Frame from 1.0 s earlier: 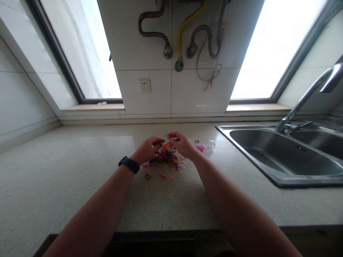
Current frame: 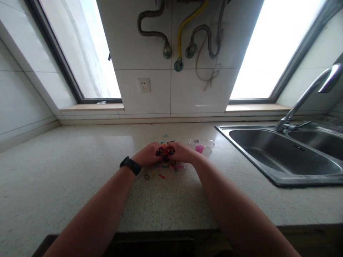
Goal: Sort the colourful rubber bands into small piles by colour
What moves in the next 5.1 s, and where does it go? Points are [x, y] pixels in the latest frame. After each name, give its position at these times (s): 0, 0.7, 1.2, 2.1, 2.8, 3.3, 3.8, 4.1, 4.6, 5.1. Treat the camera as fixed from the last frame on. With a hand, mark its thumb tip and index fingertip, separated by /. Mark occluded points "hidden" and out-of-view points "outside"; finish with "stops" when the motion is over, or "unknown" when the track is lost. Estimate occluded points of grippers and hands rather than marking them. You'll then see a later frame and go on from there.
left hand: [164, 157]/[166, 152] [160, 144]/[164, 139] [161, 143]/[164, 137] [165, 154]/[166, 150] [159, 140]/[161, 137] [163, 164]/[166, 144] [166, 160]/[167, 152] [164, 149]/[165, 144] [161, 142]/[159, 139] [159, 140]/[157, 142]

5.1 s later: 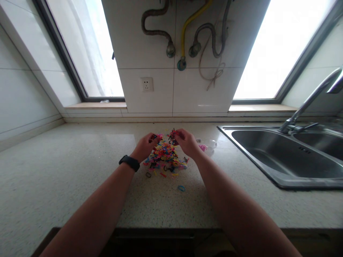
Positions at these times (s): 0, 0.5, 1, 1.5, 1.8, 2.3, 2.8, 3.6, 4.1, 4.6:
left hand: [160, 138]/[159, 141] [157, 143]/[161, 137] [163, 166]/[167, 144] [167, 159]/[169, 151] [163, 151]/[165, 148] [162, 144]/[164, 140] [162, 139]/[164, 140] [164, 157]/[165, 151] [162, 147]/[164, 146] [161, 145]/[163, 144]
right hand: [175, 136]/[174, 135] [175, 137]/[172, 134] [174, 168]/[165, 145] [171, 162]/[166, 152] [172, 153]/[168, 148] [173, 143]/[170, 138] [173, 139]/[170, 136] [164, 162]/[163, 148] [168, 148]/[168, 145] [170, 139]/[170, 142]

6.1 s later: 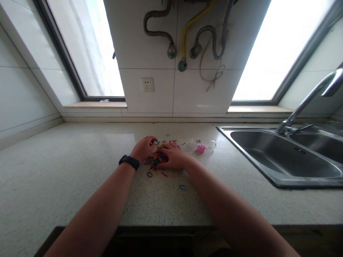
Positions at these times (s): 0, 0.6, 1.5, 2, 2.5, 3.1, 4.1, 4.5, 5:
pile of colourful rubber bands: [161, 157] [159, 155] [167, 153] [167, 155] [169, 157] [167, 157] [164, 152] stops
left hand: [155, 143]/[157, 141] [156, 145]/[158, 144] [155, 145]/[158, 144] [155, 145]/[158, 144] [155, 145]/[158, 145] [147, 143]/[147, 138] [154, 135]/[158, 141] [158, 134]/[165, 146] [154, 131]/[161, 138]
right hand: [157, 170]/[157, 151] [162, 160]/[160, 154] [172, 138]/[170, 133] [172, 137]/[172, 133] [171, 142]/[169, 138] [185, 181]/[179, 149] [169, 141]/[169, 134] [166, 132]/[168, 130] [166, 134]/[163, 140]

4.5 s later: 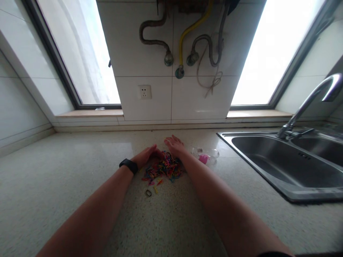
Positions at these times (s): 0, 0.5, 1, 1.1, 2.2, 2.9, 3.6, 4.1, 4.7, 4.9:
pile of colourful rubber bands: [164, 166] [165, 167] [167, 171] [166, 171] [165, 170] [167, 172] [165, 172] [168, 169] stops
left hand: [157, 144]/[164, 157] [152, 141]/[160, 149] [161, 148]/[167, 151] [152, 141]/[165, 147] [150, 138]/[159, 142] [159, 172]/[162, 161] [158, 195]/[156, 159] [170, 172]/[165, 151] [168, 190]/[164, 157] [169, 191]/[166, 153]
right hand: [165, 141]/[166, 139] [165, 144]/[162, 150] [173, 146]/[165, 152] [174, 139]/[168, 143] [171, 155]/[167, 158] [171, 167]/[172, 158] [173, 192]/[171, 158] [168, 189]/[166, 152] [172, 188]/[171, 157] [169, 188]/[168, 156]

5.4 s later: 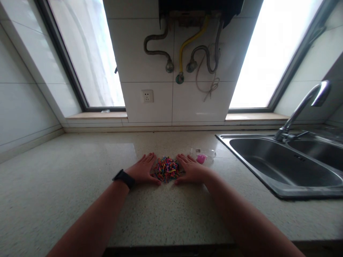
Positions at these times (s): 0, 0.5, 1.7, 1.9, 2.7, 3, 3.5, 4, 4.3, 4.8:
pile of colourful rubber bands: [167, 168] [167, 167] [167, 162] [167, 161] [167, 165] stops
left hand: [158, 184]/[157, 156] [165, 185]/[165, 155] [168, 176]/[168, 160] [167, 174]/[166, 160] [164, 165]/[165, 157] [159, 161]/[164, 158] [155, 160]/[163, 161] [157, 159]/[163, 160] [157, 159]/[162, 159] [157, 160]/[156, 156]
right hand: [177, 184]/[176, 157] [169, 182]/[168, 155] [169, 173]/[167, 162] [169, 170]/[169, 165] [170, 166]/[171, 161] [172, 161]/[174, 161] [173, 159]/[174, 161] [174, 156]/[176, 162] [174, 158]/[177, 162] [177, 160]/[180, 156]

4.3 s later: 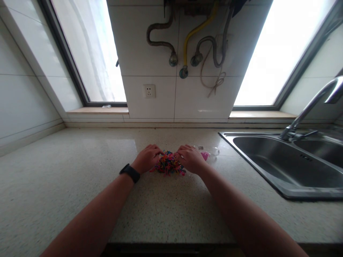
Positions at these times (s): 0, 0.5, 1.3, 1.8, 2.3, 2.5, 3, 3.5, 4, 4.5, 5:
left hand: [159, 155]/[164, 155] [158, 156]/[158, 152] [154, 166]/[154, 166] [158, 165]/[158, 154] [164, 174]/[166, 159] [165, 174]/[168, 158] [164, 176]/[164, 151] [167, 179]/[167, 149] [168, 178]/[171, 155] [171, 171]/[171, 160] [169, 163]/[170, 158]
right hand: [176, 154]/[179, 159] [179, 157]/[182, 153] [186, 165]/[183, 165] [180, 165]/[179, 155] [177, 173]/[173, 157] [177, 170]/[174, 154] [173, 173]/[173, 152] [171, 176]/[171, 149] [173, 177]/[169, 154] [175, 170]/[171, 159] [175, 162]/[173, 156]

